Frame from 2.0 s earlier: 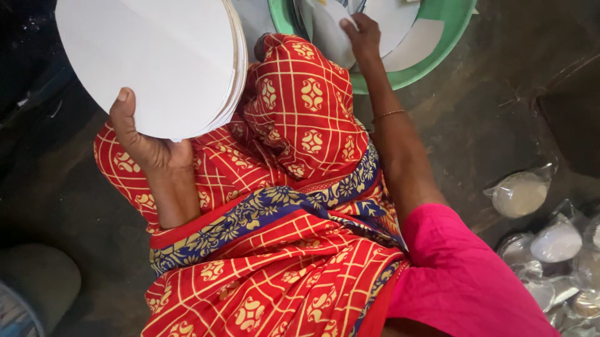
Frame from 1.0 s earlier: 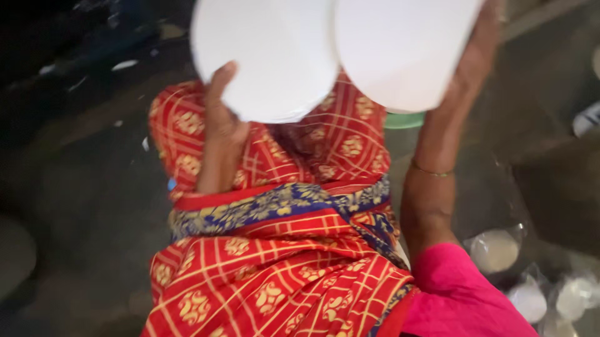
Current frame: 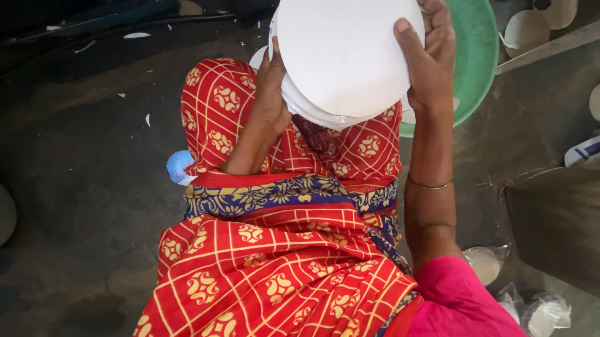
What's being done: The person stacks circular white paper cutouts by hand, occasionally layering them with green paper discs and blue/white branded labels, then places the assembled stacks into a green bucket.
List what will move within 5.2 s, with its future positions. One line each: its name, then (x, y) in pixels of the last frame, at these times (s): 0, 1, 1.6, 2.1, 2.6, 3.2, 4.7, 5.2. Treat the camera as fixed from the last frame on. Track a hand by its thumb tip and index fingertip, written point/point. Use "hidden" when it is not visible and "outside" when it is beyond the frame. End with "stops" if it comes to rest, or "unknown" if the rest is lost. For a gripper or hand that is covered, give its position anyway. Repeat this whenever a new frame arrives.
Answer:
thick stack of white paper discs: (339, 58) (346, 54) (339, 55) (332, 46) (313, 55) (325, 59) (337, 62) (339, 58)
small bunch of white paper discs: hidden hidden hidden hidden (390, 81) (392, 74) (347, 53) (439, 39)
left hand: (277, 45)/(293, 32) (301, 61)/(297, 37) (303, 60)/(304, 43) (294, 66)/(288, 46) (285, 69)/(281, 51) (294, 70)/(289, 55) (280, 60)/(290, 48) (283, 58)/(290, 41)
right hand: (399, 24)/outside (452, 11)/outside (404, 21)/(403, 1) (380, 45)/(402, 4) (408, 72)/(410, 75) (414, 80)/(423, 77) (363, 129)/(355, 104) (481, 74)/(476, 62)

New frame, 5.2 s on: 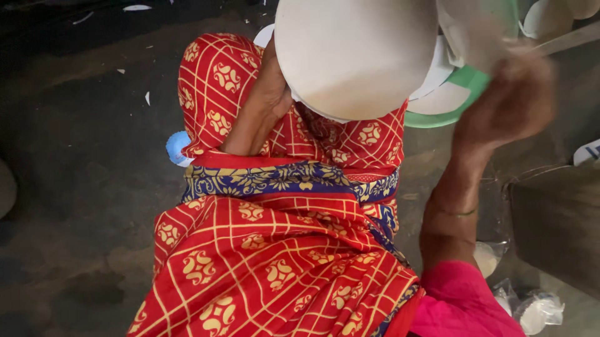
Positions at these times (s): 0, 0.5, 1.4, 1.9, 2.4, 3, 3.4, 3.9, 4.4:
thick stack of white paper discs: (356, 42) (349, 45) (358, 46) (357, 35) (357, 44) (356, 41) (357, 45) (359, 52) (350, 58)
small bunch of white paper discs: (473, 23) (432, 13) (383, 26) (509, 7) (370, 34) (518, 8) (476, 13) (465, 18) (391, 28)
left hand: (299, 38)/(306, 20) (300, 33)/(309, 17) (303, 38)/(309, 15) (304, 38)/(308, 14) (305, 39)/(307, 14) (304, 38)/(310, 21) (304, 39)/(309, 25) (309, 45)/(313, 25) (304, 36)/(312, 22)
right hand: (511, 65)/(506, 52) (425, 67)/(422, 58) (380, 112)/(383, 106) (532, 27)/(544, 22) (363, 108)/(371, 100) outside outside/(550, 1) outside/(514, 4) (379, 123)/(421, 98)

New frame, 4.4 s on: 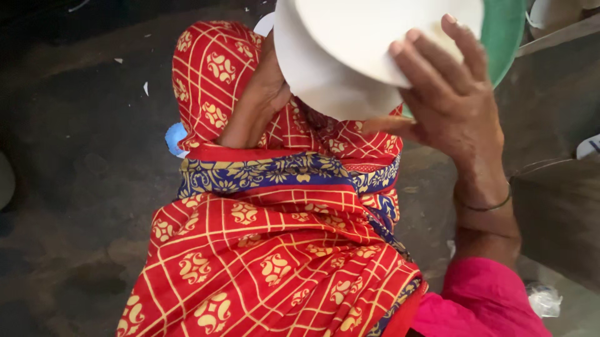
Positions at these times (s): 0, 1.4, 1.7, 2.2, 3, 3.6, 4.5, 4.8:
thick stack of white paper discs: (347, 52) (366, 33) (365, 32) (363, 38) (354, 41) stops
small bunch of white paper discs: (389, 19) outside outside outside (375, 24) outside hidden hidden
left hand: (301, 28)/(309, 15) (307, 35)/(308, 7) (308, 35)/(309, 8) (311, 39)/(314, 12) (303, 38)/(302, 14) (309, 41)/(309, 16) (296, 28)/(302, 14) (310, 41)/(303, 16)
right hand: (376, 118)/(418, 93) outside/(509, 22) outside outside (378, 102)/(379, 96) outside (425, 21)/outside (422, 26)/outside

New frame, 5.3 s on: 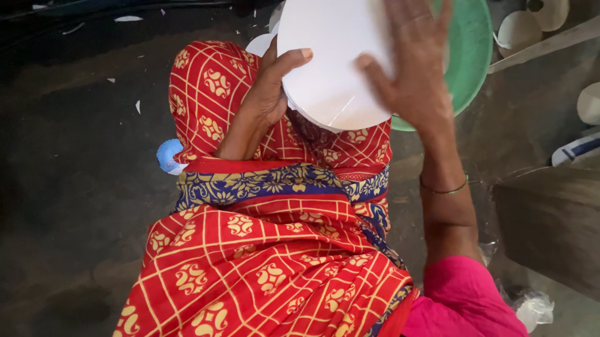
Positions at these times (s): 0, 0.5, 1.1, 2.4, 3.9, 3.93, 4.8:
thick stack of white paper discs: (345, 54) (350, 53) (357, 60) (318, 53) outside outside (423, 11)
left hand: (305, 57)/(298, 27) (311, 65)/(308, 37) (314, 68)/(314, 43) (273, 69)/(271, 44) (440, 79)/outside (438, 78)/outside (449, 104)/(463, 26)
right hand: (364, 51)/outside (340, 74)/(363, 10) (423, 65)/(424, 37) (367, 76)/(373, 40) (429, 70)/(412, 44) (431, 70)/(414, 43) (437, 76)/(411, 46)

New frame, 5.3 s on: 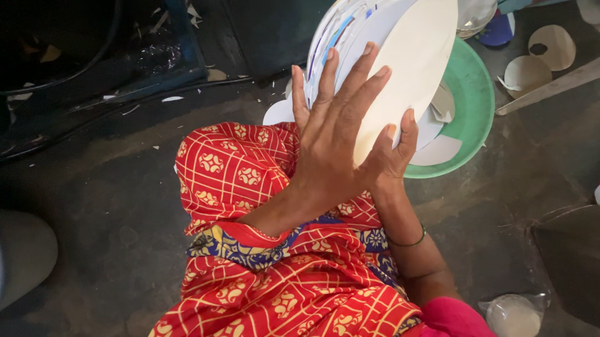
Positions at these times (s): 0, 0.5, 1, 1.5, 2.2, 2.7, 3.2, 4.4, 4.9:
left hand: (391, 125)/(383, 73) (404, 149)/(406, 98) (406, 150)/(413, 102) (405, 146)/(414, 98) (408, 149)/(420, 105) (407, 150)/(418, 106) (422, 170)/(434, 126) (397, 140)/(404, 102) (345, 95)/(348, 55)
right hand: (400, 119)/(397, 99) (416, 116)/(384, 94) (410, 124)/(385, 98) (418, 118)/(377, 89) (411, 117)/(380, 85) (410, 117)/(378, 88) (405, 117)/(374, 92) (414, 106)/(391, 85) (417, 110)/(396, 90)

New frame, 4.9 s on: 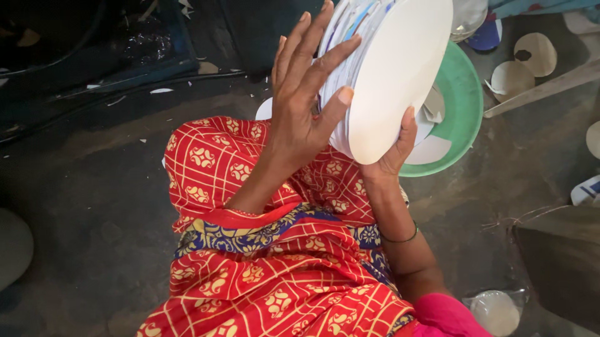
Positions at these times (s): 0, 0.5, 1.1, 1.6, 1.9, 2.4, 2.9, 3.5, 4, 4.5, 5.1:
thick stack of white paper discs: (386, 73) (392, 72) (312, 100) (304, 110) (322, 76) (353, 57) (318, 46) (324, 48) (317, 59) (320, 67) (311, 72)
left hand: (347, 92)/(351, 51) (367, 115)/(362, 48) (245, 47)/(254, 11) (278, 62)/(282, 28) (222, 39)/(246, 17) (321, 94)/(327, 78) (287, 79)/(294, 67) (292, 73)/(289, 56) (284, 73)/(288, 64) (277, 72)/(284, 61) (270, 65)/(276, 54)
right hand: (414, 110)/(394, 90) (415, 109)/(396, 88) (355, 119)/(349, 94) (343, 121)/(338, 95) (348, 116)/(351, 93) (381, 92)/(377, 73) (414, 58)/(403, 35) (388, 6)/outside (383, 25)/(373, 18) (400, 33)/(378, 23) (348, 58)/(356, 25)

